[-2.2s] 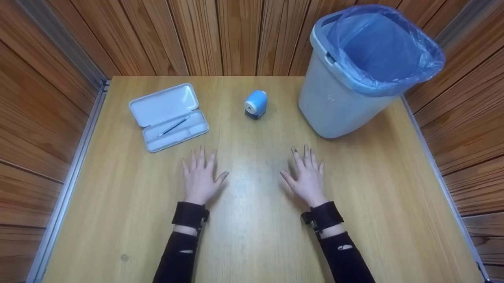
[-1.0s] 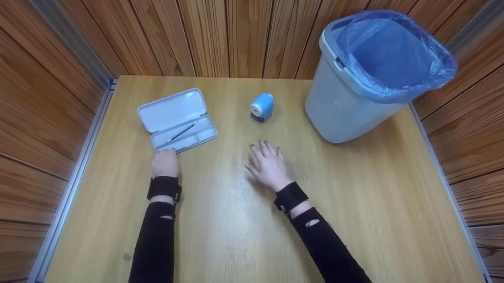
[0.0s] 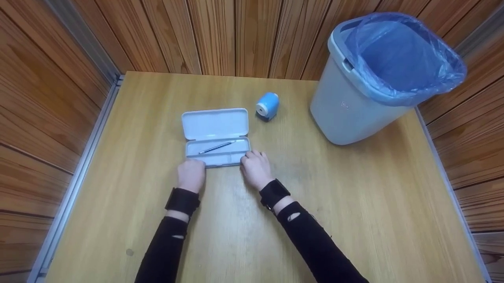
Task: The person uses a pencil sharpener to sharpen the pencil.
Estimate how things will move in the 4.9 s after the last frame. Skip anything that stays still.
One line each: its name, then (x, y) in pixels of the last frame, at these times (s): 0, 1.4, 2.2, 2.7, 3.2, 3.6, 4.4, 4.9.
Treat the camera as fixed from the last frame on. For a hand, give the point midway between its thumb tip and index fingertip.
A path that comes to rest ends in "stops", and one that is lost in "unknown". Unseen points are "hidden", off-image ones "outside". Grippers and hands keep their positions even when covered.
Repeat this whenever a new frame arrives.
dark pencil: (217, 147) (223, 144) (214, 141) (211, 144) (215, 147) (224, 145) (247, 149) (261, 156)
blue hand-crank pencil sharpener: (268, 106) (268, 106) (268, 106) (265, 106) (274, 111) (284, 125) (288, 160) (289, 161)
left hand: (201, 169) (221, 144) (215, 145) (213, 148) (218, 151) (226, 150) (246, 154) (260, 159)

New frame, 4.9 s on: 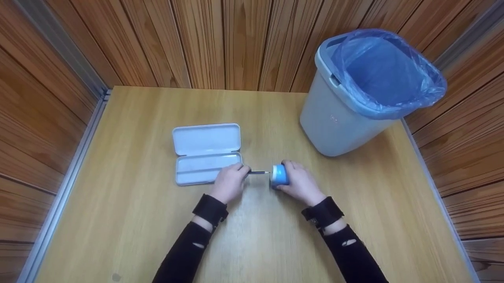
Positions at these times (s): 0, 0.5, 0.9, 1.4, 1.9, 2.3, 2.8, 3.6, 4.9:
dark pencil: (252, 172) (262, 174) (266, 174) (268, 173) (269, 174) (272, 173) (265, 172) stops
blue hand-crank pencil sharpener: (280, 175) (280, 175) (281, 175) (281, 176) (281, 175) (281, 175) (284, 177) (291, 178) (292, 178)
left hand: (251, 174) (261, 175) (264, 174) (266, 175) (266, 175) (268, 175) (272, 172) (293, 179) (293, 179)
right hand: (283, 175) (283, 175) (283, 175) (283, 175) (283, 175) (283, 176) (293, 176) unknown

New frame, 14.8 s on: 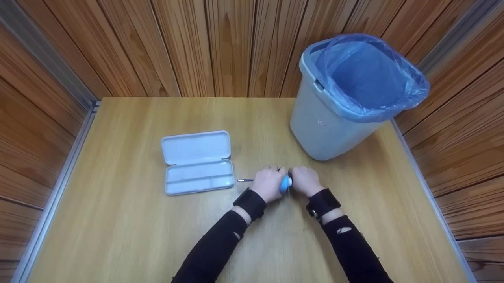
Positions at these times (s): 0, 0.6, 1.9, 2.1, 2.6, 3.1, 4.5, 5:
right hand: (297, 179) (297, 197) (302, 184) (301, 180) (298, 171) (296, 179) (301, 201) (302, 188)

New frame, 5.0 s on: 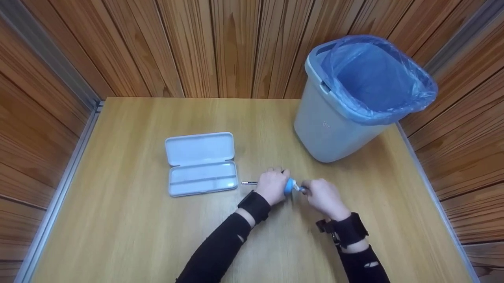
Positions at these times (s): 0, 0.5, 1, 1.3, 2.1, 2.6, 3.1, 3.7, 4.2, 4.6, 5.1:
right hand: (306, 191) (302, 172) (300, 179) (301, 191) (307, 195) (302, 172) (300, 172) (299, 188) (305, 205) unknown

